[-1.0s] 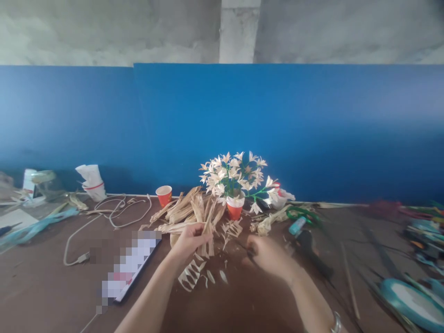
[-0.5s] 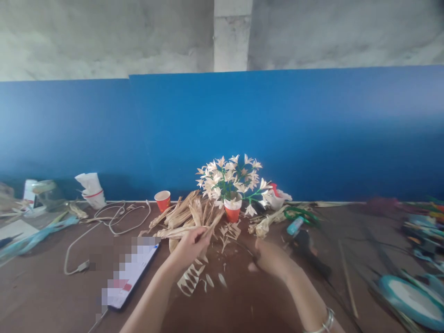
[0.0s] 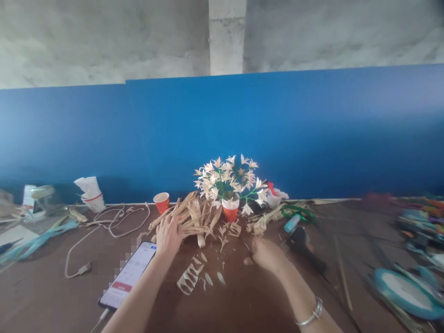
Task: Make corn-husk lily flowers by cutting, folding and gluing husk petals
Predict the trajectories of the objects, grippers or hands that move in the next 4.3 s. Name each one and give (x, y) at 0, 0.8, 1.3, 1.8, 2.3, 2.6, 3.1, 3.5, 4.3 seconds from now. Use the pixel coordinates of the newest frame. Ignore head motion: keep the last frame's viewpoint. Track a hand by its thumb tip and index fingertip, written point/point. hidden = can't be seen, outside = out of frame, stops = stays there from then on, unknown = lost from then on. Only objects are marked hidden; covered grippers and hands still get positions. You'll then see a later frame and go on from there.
husk piece with petal cutouts: (189, 277) (194, 276) (188, 274) (181, 271) (174, 269) stops
left hand: (179, 224)/(182, 219) (180, 271)/(189, 267) unknown
right hand: (248, 263)/(254, 252) (224, 260)/(220, 261) (219, 268)/(214, 272) (219, 261)/(213, 261) (221, 256)/(220, 260) (221, 256)/(220, 260) (225, 251)/(222, 251) (223, 257)/(220, 263) (218, 254)/(217, 259)

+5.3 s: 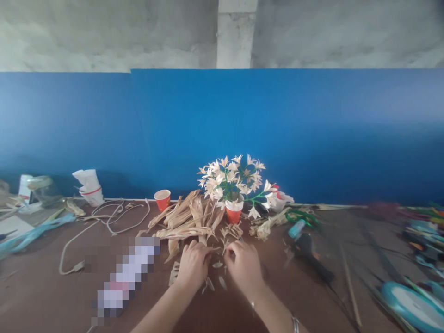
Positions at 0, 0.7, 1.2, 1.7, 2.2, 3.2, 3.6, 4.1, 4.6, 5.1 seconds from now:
small husk petal: (223, 282) (223, 282) (223, 282) (223, 282) (223, 282) (223, 282) (221, 263) (220, 258) stops
left hand: (206, 255)/(212, 254) (200, 262)/(203, 265) (201, 261)/(204, 263) (207, 260)/(212, 261) (209, 260)/(213, 266) (214, 271)/(219, 272) (215, 269)/(219, 270) (215, 259)/(219, 262) (211, 262)/(217, 260) (212, 260)/(214, 267)
right hand: (232, 251)/(228, 256) (232, 252)/(228, 257) (225, 256)/(221, 259) (220, 259)/(219, 263) (220, 258)/(219, 263) (236, 249)/(233, 253) (226, 258)/(219, 255) (225, 254)/(222, 251) (222, 256)/(222, 260) (222, 258)/(222, 263)

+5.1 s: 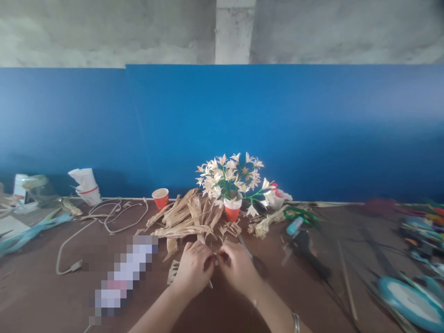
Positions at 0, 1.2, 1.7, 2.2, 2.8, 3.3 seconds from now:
small husk petal: (210, 283) (210, 279) (213, 254) stops
left hand: (211, 258)/(213, 265) (204, 251)/(208, 254) (213, 253)/(215, 251) (214, 258)/(214, 260) (212, 256)/(213, 260) (211, 255)/(212, 262)
right hand: (221, 256)/(220, 260) (214, 280)/(214, 281) (214, 253)/(216, 260) (219, 250)/(219, 255) (219, 253)/(218, 259) (221, 256)/(220, 259)

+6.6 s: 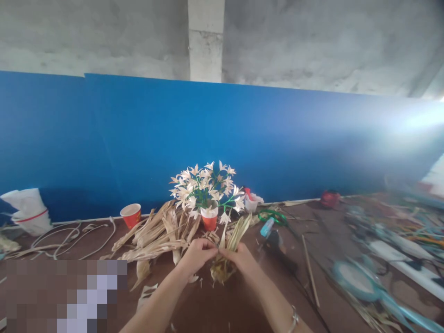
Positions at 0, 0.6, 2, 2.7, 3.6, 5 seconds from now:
pale green corn husk bundle: (229, 252) (229, 252) (241, 223) stops
left hand: (218, 250)/(217, 253) (215, 254)/(215, 261) (194, 262)/(194, 266) (193, 256)/(195, 261) (194, 258)/(192, 265) (192, 264)/(195, 264)
right hand: (219, 249)/(218, 249) (218, 251)/(216, 255) (231, 230)/(231, 230) (196, 254)/(191, 258) (199, 264)/(195, 268) (200, 262)/(196, 267)

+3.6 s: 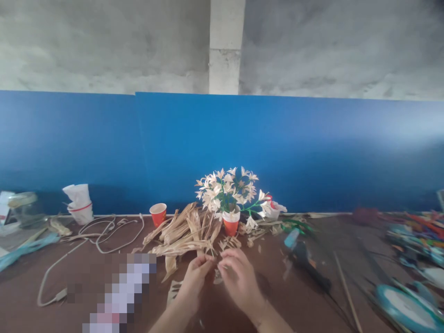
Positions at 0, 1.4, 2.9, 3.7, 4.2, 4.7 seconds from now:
thin husk strip: (215, 259) (220, 262) (213, 269) (219, 255) (218, 260) (222, 259)
left hand: (219, 260)/(216, 267) (217, 266)/(219, 266) (210, 269)/(210, 270) (214, 254)/(217, 256) (220, 258)/(219, 247) (223, 262)/(225, 257)
right hand: (224, 267)/(220, 270) (223, 265)/(220, 270) (229, 258)/(226, 262) (222, 259)/(220, 262) (218, 264)/(216, 268) (221, 261)/(223, 269)

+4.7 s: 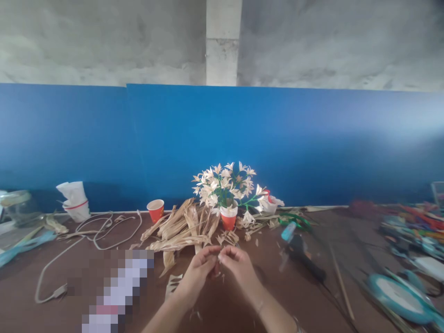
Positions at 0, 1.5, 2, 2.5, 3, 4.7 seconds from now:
thin husk strip: (219, 253) (220, 256) (215, 248) (215, 247) (218, 257) (208, 243)
black hot glue gun: (298, 247) (298, 247) (297, 244) (269, 255) (232, 240) (225, 254)
left hand: (220, 256)/(223, 251) (217, 260)/(219, 265) (216, 252)/(216, 259) (216, 251)/(215, 257) (221, 257)/(219, 264) (209, 246)/(210, 252)
right hand: (218, 255)/(221, 263) (222, 249)/(223, 256) (291, 246)/(300, 240) (267, 264)/(263, 257) (224, 247)/(224, 247) (223, 258)/(223, 262)

